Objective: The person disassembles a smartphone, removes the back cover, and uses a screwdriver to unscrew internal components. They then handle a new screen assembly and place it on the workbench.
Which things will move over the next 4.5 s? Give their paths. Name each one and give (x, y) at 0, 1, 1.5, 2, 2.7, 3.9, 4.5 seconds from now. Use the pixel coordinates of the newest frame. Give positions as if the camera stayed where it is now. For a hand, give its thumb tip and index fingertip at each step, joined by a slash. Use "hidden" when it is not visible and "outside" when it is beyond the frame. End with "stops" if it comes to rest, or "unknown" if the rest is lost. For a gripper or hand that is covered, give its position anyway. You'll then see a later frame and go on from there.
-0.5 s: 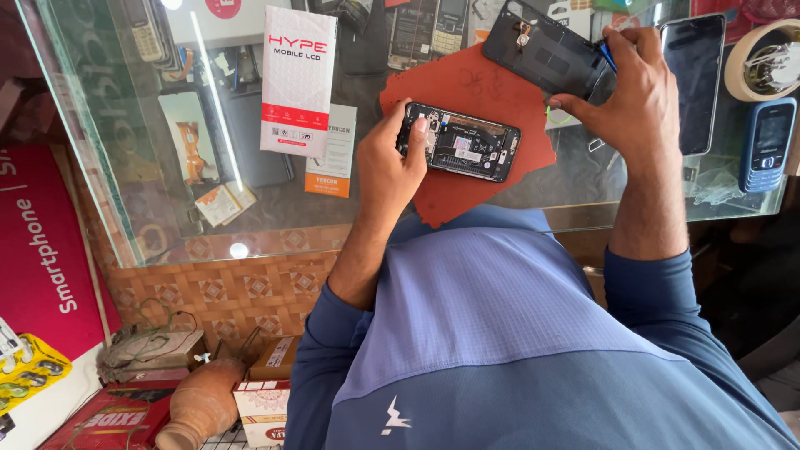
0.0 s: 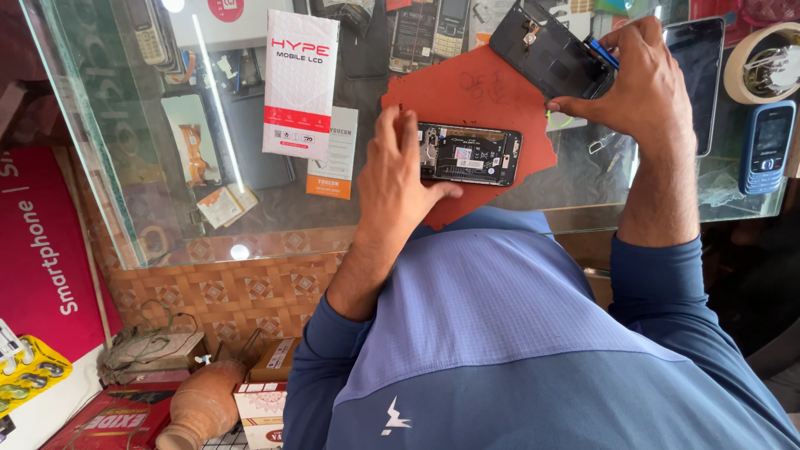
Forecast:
opened smartphone body: (462, 153) (477, 144) (430, 143) stops
black phone back cover: (550, 54) (556, 47) (516, 90) (496, 95) (482, 117) (514, 143) (516, 125)
blue screwdriver: (604, 54) (611, 56) (562, 97) (560, 146) (551, 139) (552, 150) (593, 156)
left hand: (458, 185)/(411, 114) (471, 159)/(433, 117) (477, 166)/(478, 151) (447, 169)/(448, 157) (474, 175)/(467, 155) (516, 185)/(507, 163) (518, 165)/(516, 139)
right hand: (560, 111)/(610, 49) (575, 80)/(605, 61) (555, 116)/(536, 105) (535, 169)/(532, 167) (526, 157)/(524, 155) (548, 163)/(554, 162) (569, 155)/(570, 150)

